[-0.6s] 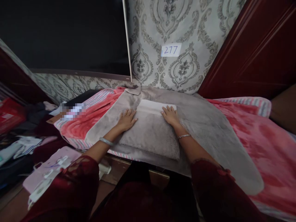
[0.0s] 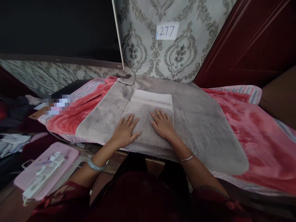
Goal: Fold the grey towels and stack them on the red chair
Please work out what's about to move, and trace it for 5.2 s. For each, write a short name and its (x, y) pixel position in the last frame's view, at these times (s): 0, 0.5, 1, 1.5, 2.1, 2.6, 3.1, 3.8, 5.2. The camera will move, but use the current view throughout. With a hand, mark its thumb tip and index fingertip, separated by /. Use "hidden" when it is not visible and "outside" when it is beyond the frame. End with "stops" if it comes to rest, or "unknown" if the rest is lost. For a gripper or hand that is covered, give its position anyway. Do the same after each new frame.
folded grey towel with white band: (148, 117) (148, 117) (148, 117) (148, 117) (148, 117) (148, 117) (148, 117) (147, 115) (153, 123)
left hand: (140, 132)/(138, 118) (135, 130)/(134, 118) (154, 126)/(153, 113) (155, 128)/(154, 115) (144, 108)/(142, 99) (143, 107)/(138, 99) (142, 106)/(138, 99) (131, 111)/(130, 105) unknown
right hand: (151, 121)/(151, 112) (161, 143)/(157, 130) (161, 117)/(160, 108) (161, 121)/(158, 113) (152, 108)/(151, 101) (155, 106)/(157, 101) (157, 112)/(158, 104) (172, 123)/(174, 114) (174, 146)/(167, 138)

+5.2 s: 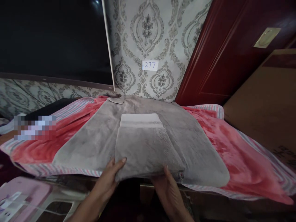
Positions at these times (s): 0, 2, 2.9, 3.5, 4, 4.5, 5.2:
folded grey towel with white band: (144, 142) (150, 140) (149, 133) stops
right hand: (166, 164)/(159, 157) (178, 133)/(176, 133) (174, 127)/(174, 123) (158, 122)/(161, 118) (142, 118)/(141, 114) (161, 122)/(164, 118) (143, 133)/(144, 125)

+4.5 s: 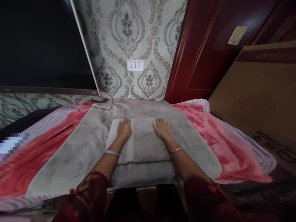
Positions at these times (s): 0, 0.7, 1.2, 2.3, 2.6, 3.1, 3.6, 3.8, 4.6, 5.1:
left hand: (128, 126)/(131, 121) (129, 133)/(130, 125) (129, 136)/(130, 128) (130, 140)/(126, 131) (132, 151)/(129, 139) (131, 168)/(132, 153) (129, 172)/(131, 156) (125, 166)/(129, 153) (128, 131)/(127, 124) (117, 128)/(113, 123)
right hand: (153, 124)/(156, 119) (136, 139)/(136, 130) (167, 147)/(169, 137) (138, 129)/(138, 122) (133, 129)/(133, 122) (125, 129)/(126, 122) (125, 132)/(125, 124) (127, 150)/(122, 140) (144, 136)/(143, 127) (162, 133)/(164, 125)

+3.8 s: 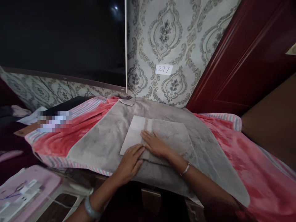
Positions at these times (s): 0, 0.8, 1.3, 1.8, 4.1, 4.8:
folded grey towel with white band: (158, 139) (158, 139) (158, 139) (159, 138) (152, 142) (159, 137)
left hand: (140, 158)/(145, 148) (146, 128)/(146, 122) (137, 123)/(134, 118) (137, 123)/(135, 121) (137, 125)/(139, 122) (144, 123)/(145, 122)
right hand: (143, 144)/(140, 134) (161, 136)/(161, 128) (179, 138)/(183, 131) (187, 143)/(190, 136) (174, 140)/(172, 139) (182, 142)/(180, 142)

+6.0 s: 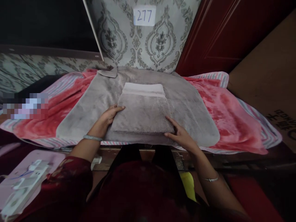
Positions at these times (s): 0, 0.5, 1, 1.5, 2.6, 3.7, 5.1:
left hand: (125, 109)/(125, 105) (121, 122)/(122, 114) (122, 126)/(122, 121) (114, 122)/(113, 123) (141, 121)/(139, 109) (138, 97)/(135, 91) (127, 90)/(124, 87)
right hand: (164, 133)/(165, 117) (165, 134)/(165, 120) (166, 134)/(165, 119) (171, 133)/(167, 122) (145, 100)/(147, 92) (142, 93)/(142, 88) (158, 90)/(160, 89)

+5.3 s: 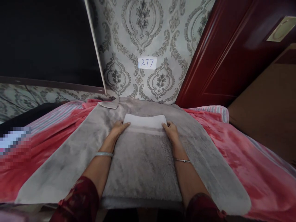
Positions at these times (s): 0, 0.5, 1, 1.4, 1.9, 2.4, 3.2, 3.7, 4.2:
folded grey towel with white band: (143, 150) (145, 151) (144, 151) (144, 152) (145, 152) (144, 152) (143, 149) (143, 146) (145, 142)
left hand: (130, 123)/(128, 124) (131, 123)/(130, 121) (131, 123)/(129, 121) (131, 123)/(131, 120) (128, 122)/(128, 117) (130, 121)/(129, 119) (131, 125)/(130, 121) (130, 125)/(128, 115) (134, 125)/(132, 116)

